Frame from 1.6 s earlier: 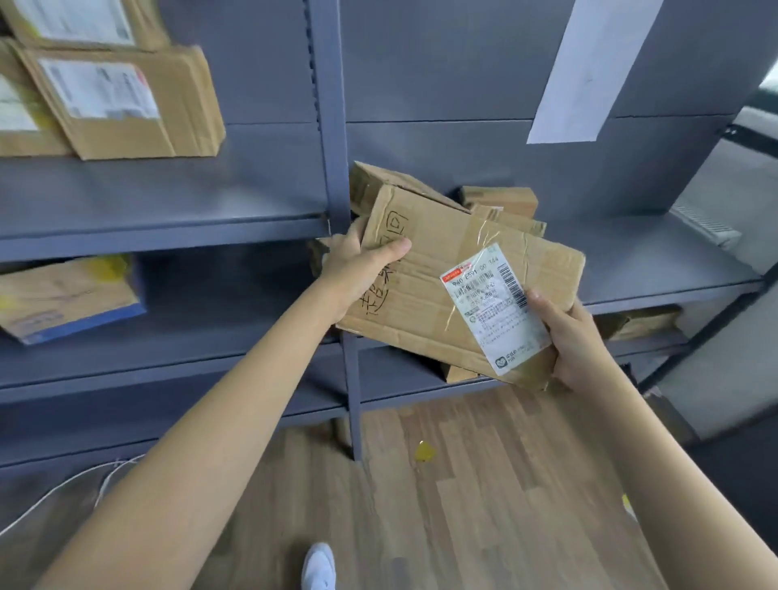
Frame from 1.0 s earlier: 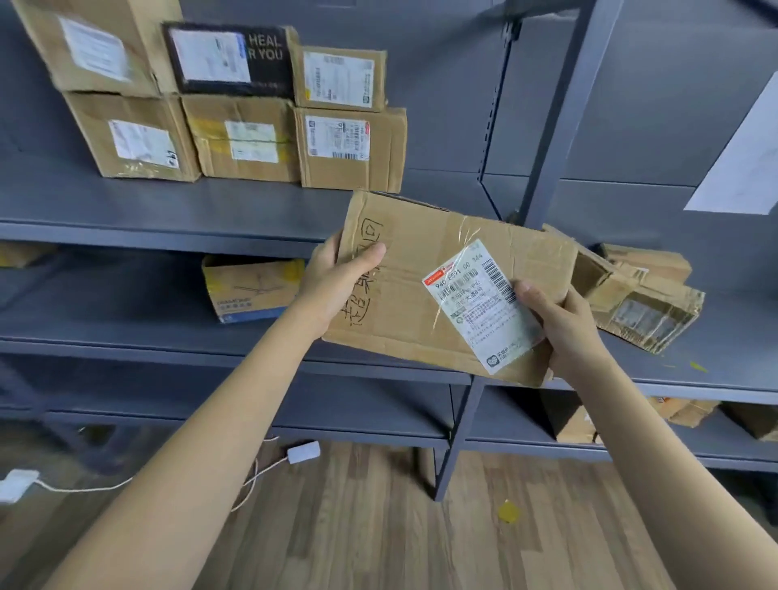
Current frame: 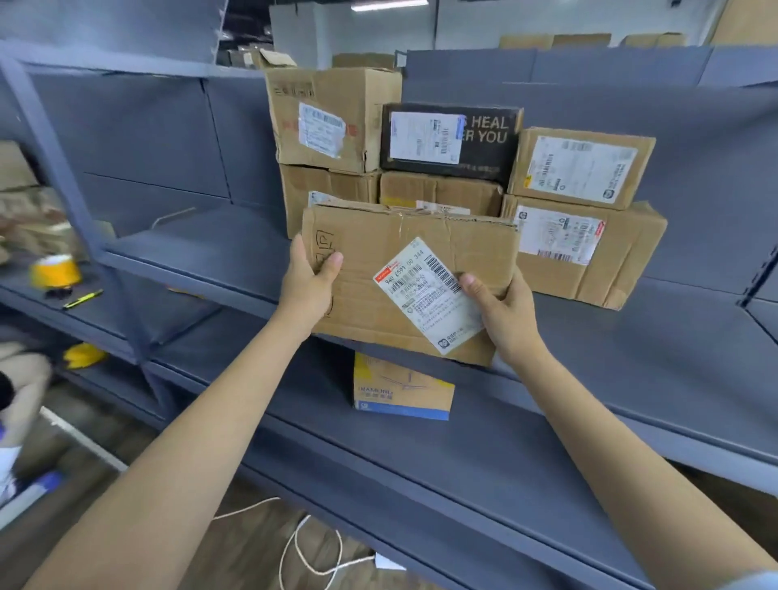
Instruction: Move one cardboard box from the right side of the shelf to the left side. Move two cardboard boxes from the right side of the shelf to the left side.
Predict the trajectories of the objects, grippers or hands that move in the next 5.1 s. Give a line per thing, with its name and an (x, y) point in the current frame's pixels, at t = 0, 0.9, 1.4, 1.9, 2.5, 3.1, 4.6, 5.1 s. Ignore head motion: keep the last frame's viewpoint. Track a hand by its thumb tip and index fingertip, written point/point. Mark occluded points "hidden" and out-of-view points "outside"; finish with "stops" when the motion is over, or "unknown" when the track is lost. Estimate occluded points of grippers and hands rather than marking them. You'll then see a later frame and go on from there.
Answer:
cardboard box with handwriting and red-cornered label: (407, 282) (296, 222) (298, 218) (283, 218) hidden hidden hidden hidden
left hand: (336, 247)/(316, 227) (258, 213)/(250, 195) (262, 207)/(254, 189) (290, 256)/(249, 211) outside/(731, 560) outside outside outside
right hand: (459, 275)/(471, 257) (326, 221)/(359, 203) (345, 235)/(369, 215) (355, 268)/(402, 242) outside outside outside outside

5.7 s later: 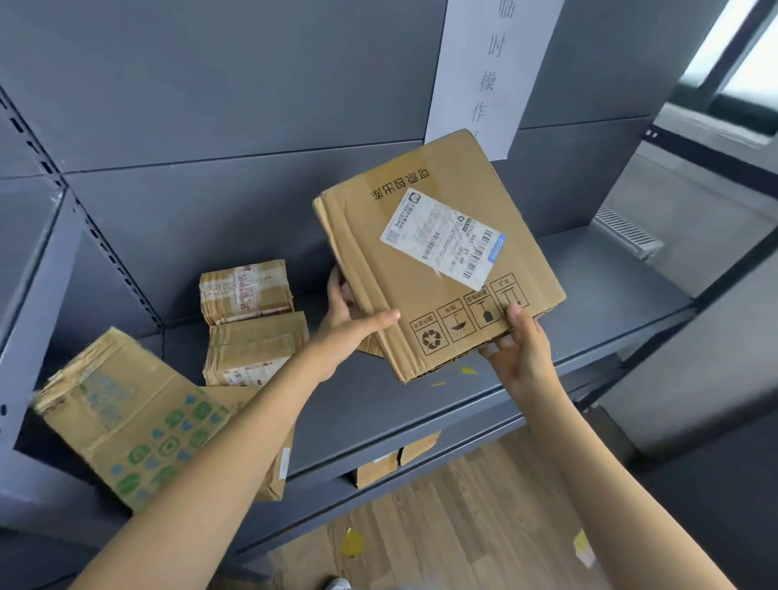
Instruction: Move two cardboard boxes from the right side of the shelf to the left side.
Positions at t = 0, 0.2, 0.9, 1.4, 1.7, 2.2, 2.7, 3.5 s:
square cardboard box with handling symbols and blue-edged label: (440, 253) (446, 251) (492, 312) (599, 332) (610, 358) (565, 397) (565, 392) (498, 578)
small crumpled cardboard box with white labels: (371, 344) (371, 344) (371, 344) (393, 310) (400, 310) (396, 316) (400, 335) outside
left hand: (398, 313)/(345, 268) (404, 309)/(365, 252) (432, 325)/(417, 270) (380, 320)/(382, 282) (385, 338)/(414, 270) (393, 335)/(416, 282) (400, 322)/(391, 297) outside
right hand: (499, 301)/(499, 300) (508, 310)/(496, 309) (561, 402)/(522, 386) (615, 427)/(595, 410) (620, 458)/(599, 443) (589, 496)/(568, 473) (599, 476)/(572, 460) (584, 588)/(527, 583)

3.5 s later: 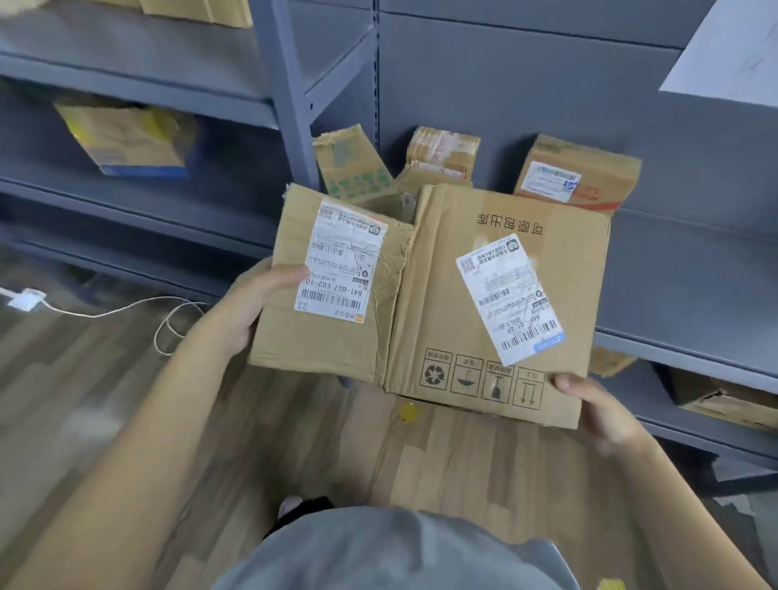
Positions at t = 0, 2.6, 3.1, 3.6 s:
square cardboard box with handling symbols and blue-edged label: (498, 304) hidden hidden outside
small crumpled cardboard box with white labels: (332, 286) hidden hidden outside

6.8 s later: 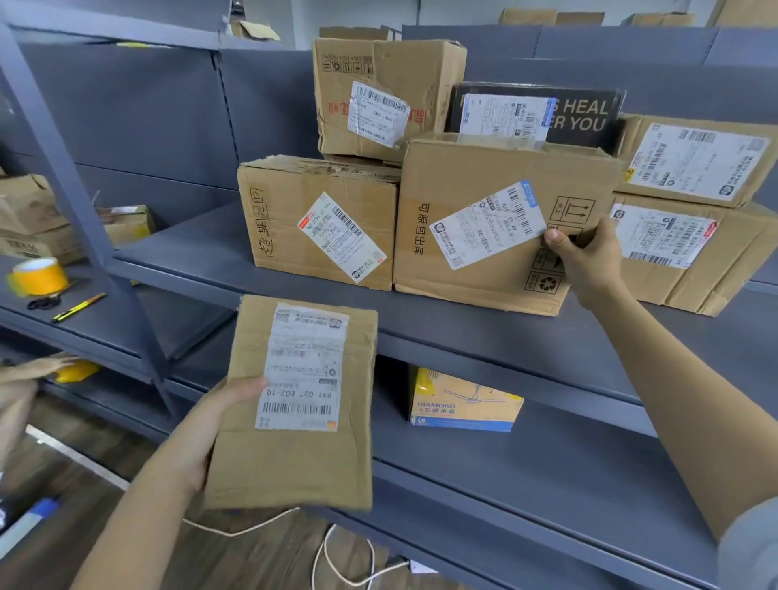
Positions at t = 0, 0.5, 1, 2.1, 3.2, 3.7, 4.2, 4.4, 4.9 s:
cardboard box with handwriting and red-cornered label: (320, 223) (320, 223) (320, 223) (230, 229) (206, 263) (175, 264) (142, 265) (133, 266) (143, 267)
square cardboard box with handling symbols and blue-edged label: (501, 225) (434, 217) (415, 211) (415, 211) (415, 211) (434, 215) (378, 206) (356, 203) (352, 196)
small crumpled cardboard box with white labels: (295, 401) (265, 381) (306, 358) (381, 365) (538, 301) stops
left hand: (299, 403)/(287, 400) (231, 365)/(239, 362) (291, 333)/(302, 331) (210, 230)/(176, 210) (158, 276)/(172, 254) unknown
right hand: (546, 231)/(566, 224) (477, 219)/(502, 207) (415, 278)/(431, 272) (441, 342)/(456, 339) (548, 255)/(628, 235) (451, 232)/(532, 213) (423, 225)/(477, 202) (408, 232)/(447, 198) (406, 231)/(444, 193)

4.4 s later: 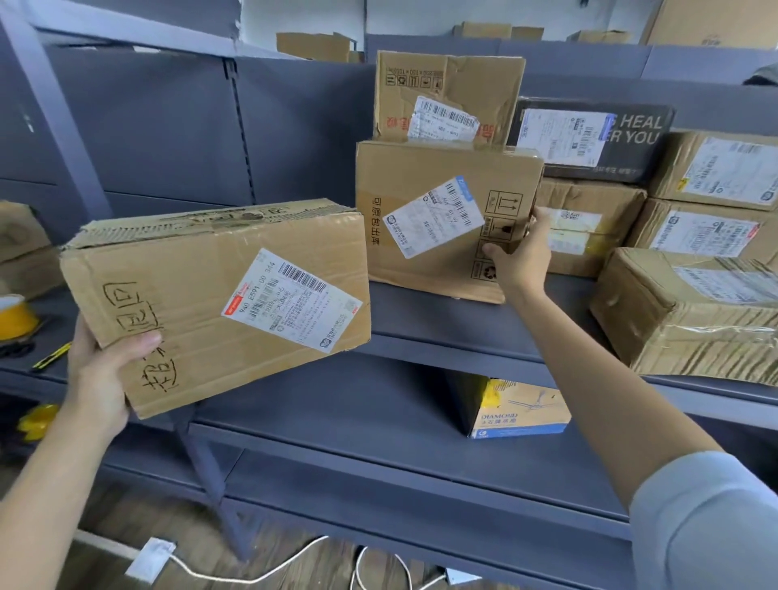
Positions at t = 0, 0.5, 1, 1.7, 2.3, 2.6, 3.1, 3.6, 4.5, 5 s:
cardboard box with handwriting and red-cornered label: (225, 307) (248, 308) (373, 329) (677, 330) (628, 283) (614, 270) (602, 257) (594, 255) stops
square cardboard box with handling symbols and blue-edged label: (444, 221) (436, 215) (415, 213) stops
small crumpled cardboard box with white labels: (693, 313) (693, 313) (734, 324) outside outside outside outside outside outside outside
left hand: (148, 338)/(133, 298) (172, 342)/(157, 300) (296, 366)/(292, 315) (571, 335)/(540, 286) (559, 288)/(507, 245) (546, 296)/(548, 241) (529, 292)/(538, 235) (637, 311)/(657, 275) outside (761, 340)/outside
right hand: (488, 247)/(525, 212) (480, 246)/(517, 207) (598, 294)/(623, 253) outside (698, 303)/(723, 297) (677, 288)/(696, 280) (662, 276)/(680, 269) outside outside outside

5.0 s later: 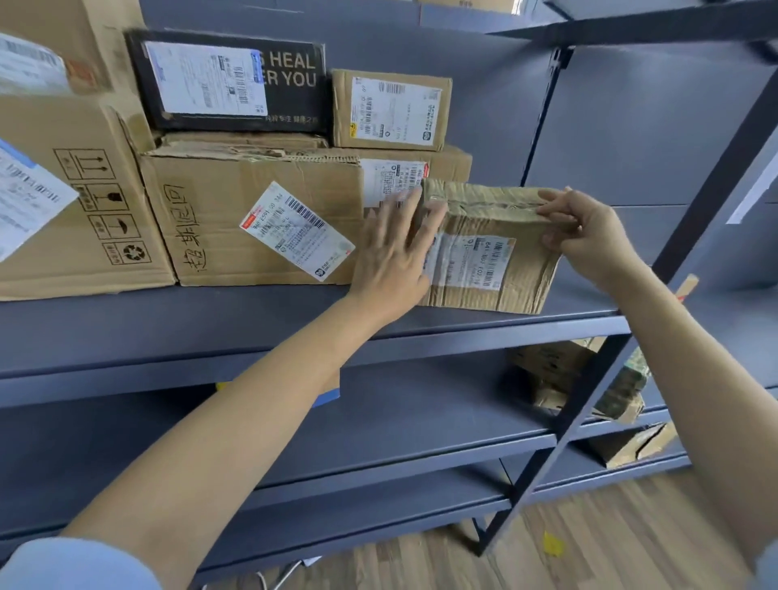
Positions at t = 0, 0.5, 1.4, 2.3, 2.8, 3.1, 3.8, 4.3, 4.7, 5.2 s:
small crumpled cardboard box with white labels: (486, 247) (460, 236) (426, 227) (421, 222) (416, 223) (416, 223) (416, 223) (416, 223) hidden hidden
left hand: (418, 276)/(435, 202) (405, 239)/(424, 197) (388, 230)/(401, 182) (373, 237)/(377, 181) (354, 275)/(361, 210) (415, 316)/(437, 261) (633, 415)/(663, 368) (767, 502)/outside outside (727, 360)/(714, 314)
right hand: (552, 241)/(535, 213) (495, 243)/(507, 193) (468, 229)/(476, 182) (465, 225)/(486, 161) (449, 237)/(484, 171) (491, 286)/(526, 240) outside outside outside outside

